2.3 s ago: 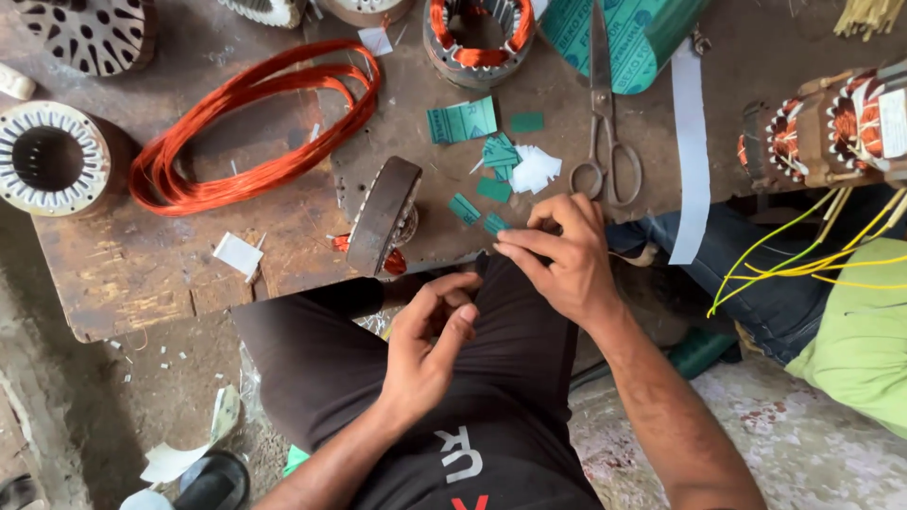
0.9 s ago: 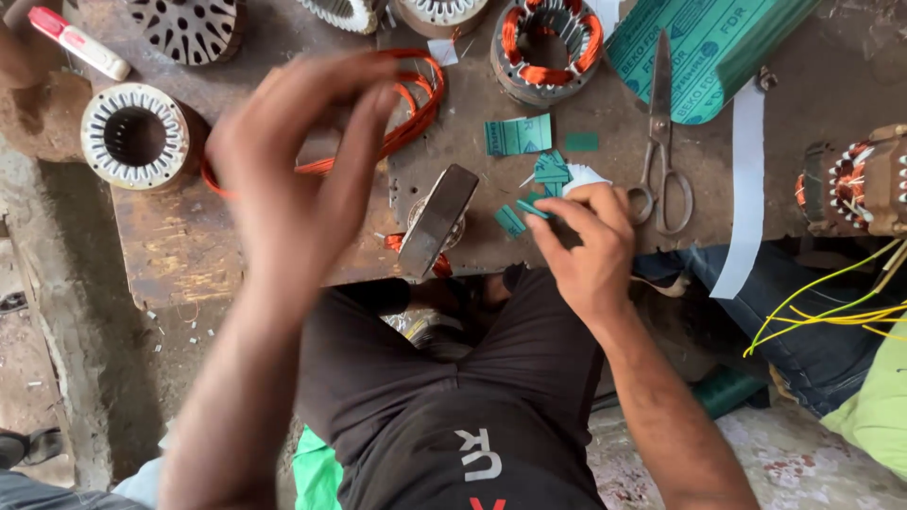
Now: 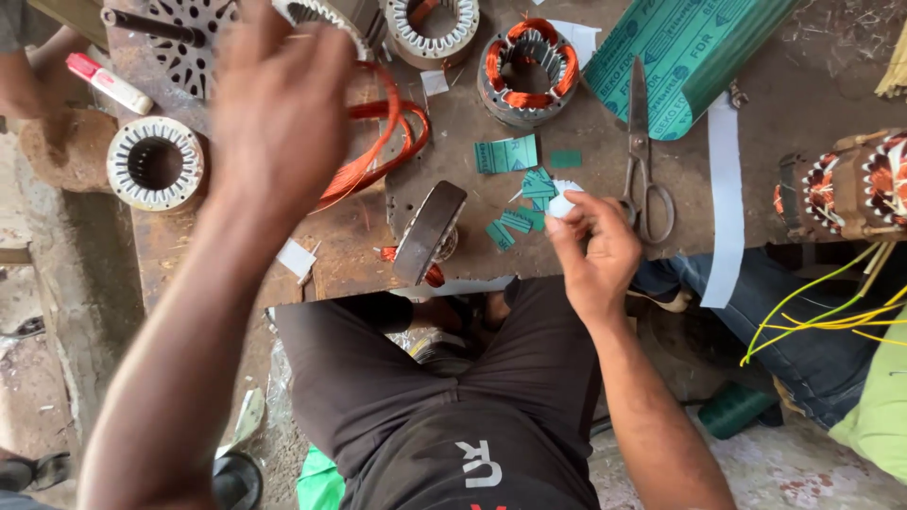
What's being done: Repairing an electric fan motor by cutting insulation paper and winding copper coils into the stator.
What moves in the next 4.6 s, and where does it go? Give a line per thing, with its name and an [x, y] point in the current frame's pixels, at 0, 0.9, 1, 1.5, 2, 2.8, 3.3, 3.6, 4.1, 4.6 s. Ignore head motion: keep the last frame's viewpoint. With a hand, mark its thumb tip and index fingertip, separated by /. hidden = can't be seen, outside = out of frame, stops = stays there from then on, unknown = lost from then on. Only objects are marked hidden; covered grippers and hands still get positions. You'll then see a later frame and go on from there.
copper wire coil: [361, 149] [470, 430] [474, 440] [504, 417] [505, 369] [489, 297] [473, 287] [484, 288] [524, 317] [546, 323]
left hand: [314, 76]/[325, 69] [462, 473]/[461, 457] [468, 474]/[478, 461] [353, 397]/[368, 402] [353, 361]/[371, 386] [386, 251]/[403, 292] [402, 259]/[441, 283] [457, 298]/[474, 284] [431, 258]/[441, 256] [357, 211]/[362, 215]
right hand: [551, 223]/[565, 194] [500, 444]/[486, 405] [500, 464]/[488, 422] [636, 439]/[622, 420] [669, 380]/[636, 395] [605, 290]/[578, 277] [457, 335]/[458, 311] [483, 334]/[468, 318] [507, 354]/[512, 336] [503, 327]/[513, 314]

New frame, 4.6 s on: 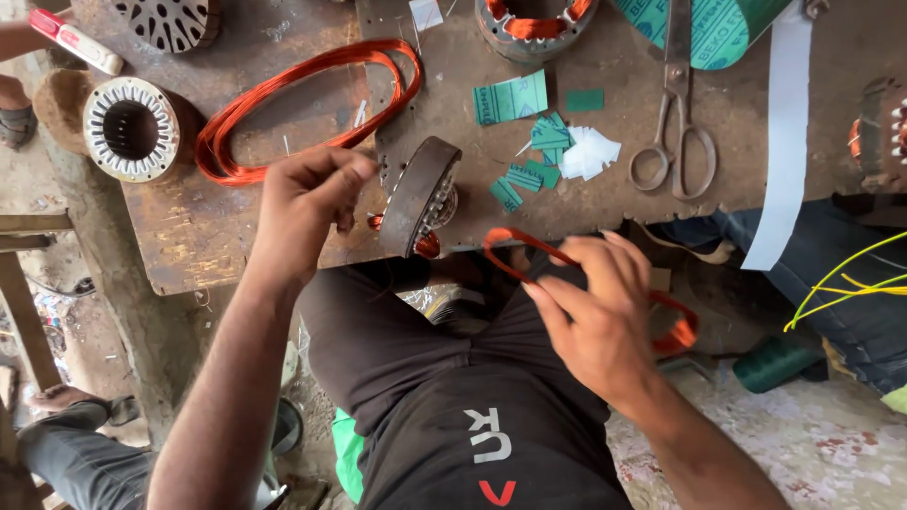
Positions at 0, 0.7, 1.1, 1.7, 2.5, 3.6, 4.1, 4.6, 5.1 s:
copper wire coil: [581, 283] [471, 200] [476, 199] [472, 195] [461, 212] [473, 222] [498, 226] [470, 223] [470, 223]
small folded green insulation paper: [524, 178] [524, 178] [524, 178] [524, 178] [524, 178] [524, 178] [524, 178] [534, 175] [508, 289]
left hand: [364, 165]/[371, 170] [394, 195]/[394, 186] [399, 195]/[400, 190] [396, 193]/[391, 187] [389, 175]/[403, 161] [405, 175]/[413, 158] [400, 168]/[405, 151] [291, 211]/[276, 201] [489, 310]/[492, 272]
right hand: [532, 292]/[544, 278] [451, 230]/[458, 212] [449, 230]/[454, 214] [456, 224]/[464, 210] [469, 214]/[466, 196] [487, 210]/[478, 195] [539, 189]/[540, 164] [533, 189]/[531, 174] [514, 304]/[524, 268]

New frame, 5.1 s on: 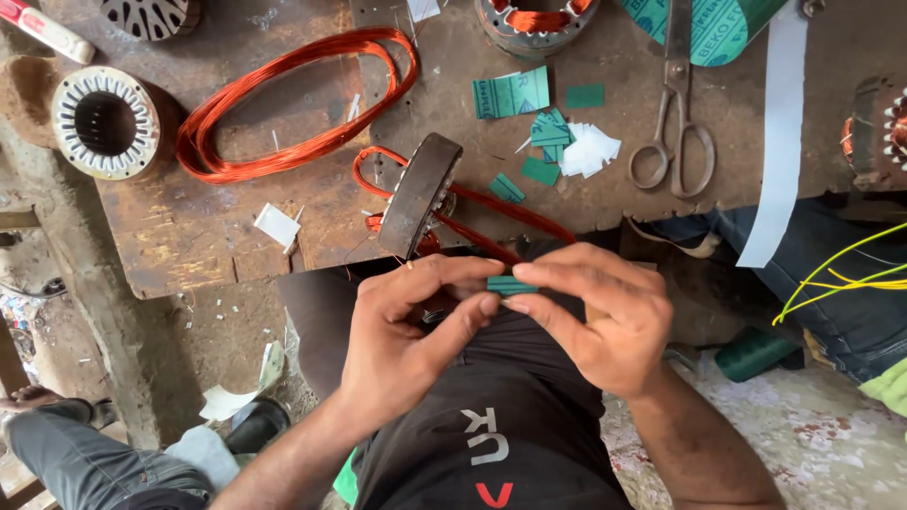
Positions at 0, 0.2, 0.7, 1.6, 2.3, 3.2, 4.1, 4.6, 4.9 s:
copper wire coil: [475, 215] [475, 215] [475, 215] [475, 215] [496, 217] [479, 206] stops
small folded green insulation paper: [510, 285] [514, 307] [474, 203] [466, 190] hidden hidden hidden hidden hidden
small folded green insulation paper: [506, 188] [506, 188] [506, 188] [506, 188] [506, 188] [537, 197] [482, 300] [455, 225] [453, 219]
left hand: [491, 307]/[493, 268] [493, 321]/[491, 291] [367, 178]/[388, 155] [405, 167]/[407, 150] [401, 165]/[403, 148] [342, 240]/[346, 237] [436, 313]/[438, 306] [365, 214]/[388, 187] [365, 219]/[393, 190]
right hand: [516, 300]/[527, 264] [519, 312]/[531, 287] [477, 208]/[484, 193] [473, 205]/[474, 186] [531, 213]/[527, 198] [530, 204]/[537, 195] [498, 321]/[496, 292] [458, 232]/[463, 214] [453, 230]/[458, 212]

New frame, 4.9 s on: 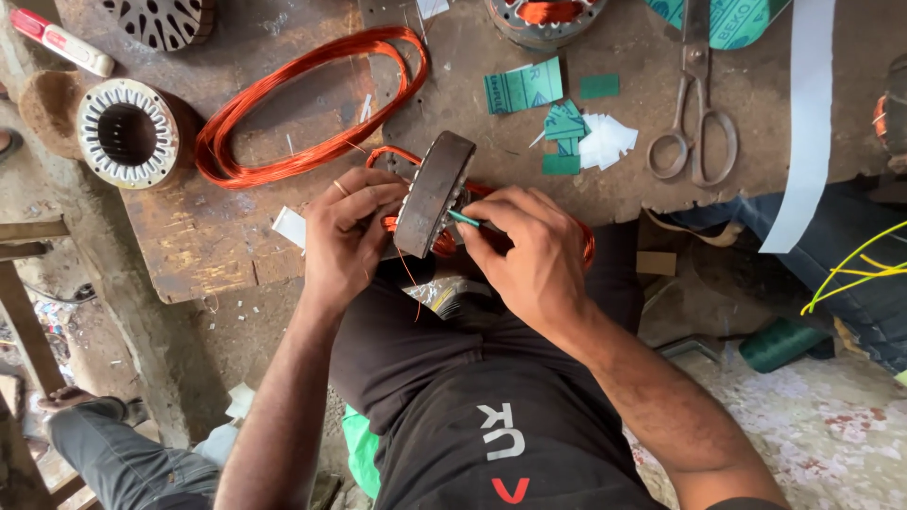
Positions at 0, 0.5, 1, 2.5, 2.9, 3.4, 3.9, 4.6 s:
copper wire coil: [479, 195] [479, 195] [479, 195] [554, 236] [555, 234] [593, 260] [636, 255] [576, 271]
thin steel fan stator: [435, 194] [433, 194] [432, 194] [432, 190] [424, 187] [435, 178] [449, 166] [449, 166]
left hand: [379, 220]/[405, 191] [384, 212]/[407, 187] [385, 212]/[405, 188] [397, 171]/[415, 156] [415, 169]/[418, 162] [589, 155]/[601, 147] [743, 204]/[709, 206] [737, 206]/[689, 194]
right hand: [466, 228]/[471, 210] [460, 224]/[463, 210] [469, 242]/[456, 212] [651, 282]/[634, 266] [648, 278]/[651, 267] [676, 290]/[677, 282] [725, 250]/[724, 233] [654, 287]/[620, 285]

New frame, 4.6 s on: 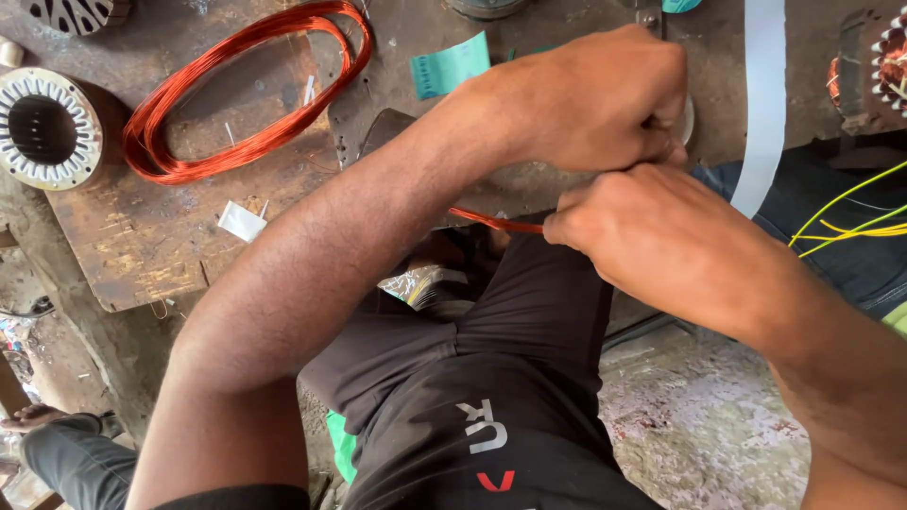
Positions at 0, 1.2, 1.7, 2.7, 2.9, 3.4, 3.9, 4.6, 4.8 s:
copper wire coil: [503, 222] [507, 129] [451, 170] [435, 173] [434, 173] [434, 169] [423, 166] stops
thin steel fan stator: [385, 130] [385, 130] [385, 130] [378, 177] stops
left hand: [670, 147]/[622, 139] [657, 38]/outside [318, 129]/[333, 132] [373, 190]/[374, 178] [369, 181]/[368, 176] [358, 187]/[367, 171] [345, 183]/[345, 175] [334, 179]/[346, 154] [341, 177]/[354, 159]
right hand: [596, 238]/[564, 240] [496, 147]/[481, 138] [408, 209]/[398, 189] [411, 214]/[412, 195] [413, 217]/[412, 199] [408, 215]/[411, 201] [414, 220]/[409, 197] [420, 214]/[409, 197] [412, 214]/[413, 195]

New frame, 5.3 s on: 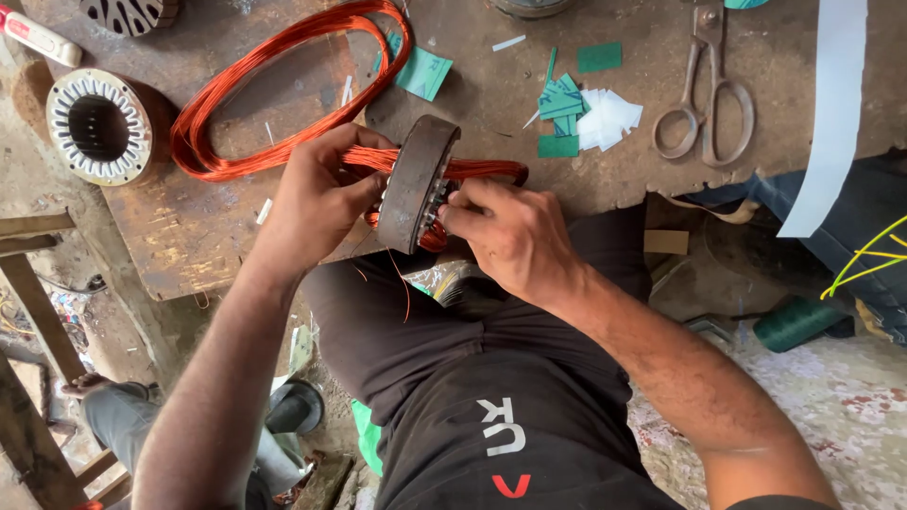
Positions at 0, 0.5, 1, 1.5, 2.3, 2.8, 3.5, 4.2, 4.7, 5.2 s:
copper wire coil: [456, 171] [454, 172] [452, 183] [451, 179] [456, 186] [467, 201] [471, 200] [462, 215] [462, 207] [459, 207]
left hand: [386, 179]/[393, 153] [391, 182]/[393, 145] [392, 175]/[398, 149] [386, 177]/[394, 162] [375, 182]/[386, 152] [379, 165]/[396, 154] [396, 174]/[410, 162] [392, 170]/[409, 147] [382, 171]/[399, 155] [377, 177]/[392, 163]
right hand: [455, 215]/[450, 216] [455, 220]/[447, 215] [458, 243]/[434, 218] [471, 245]/[463, 198] [494, 206]/[500, 122] [538, 237]/[546, 224] [515, 202]/[512, 188] [475, 193]/[462, 172] [473, 189]/[468, 170] [470, 185]/[468, 170]

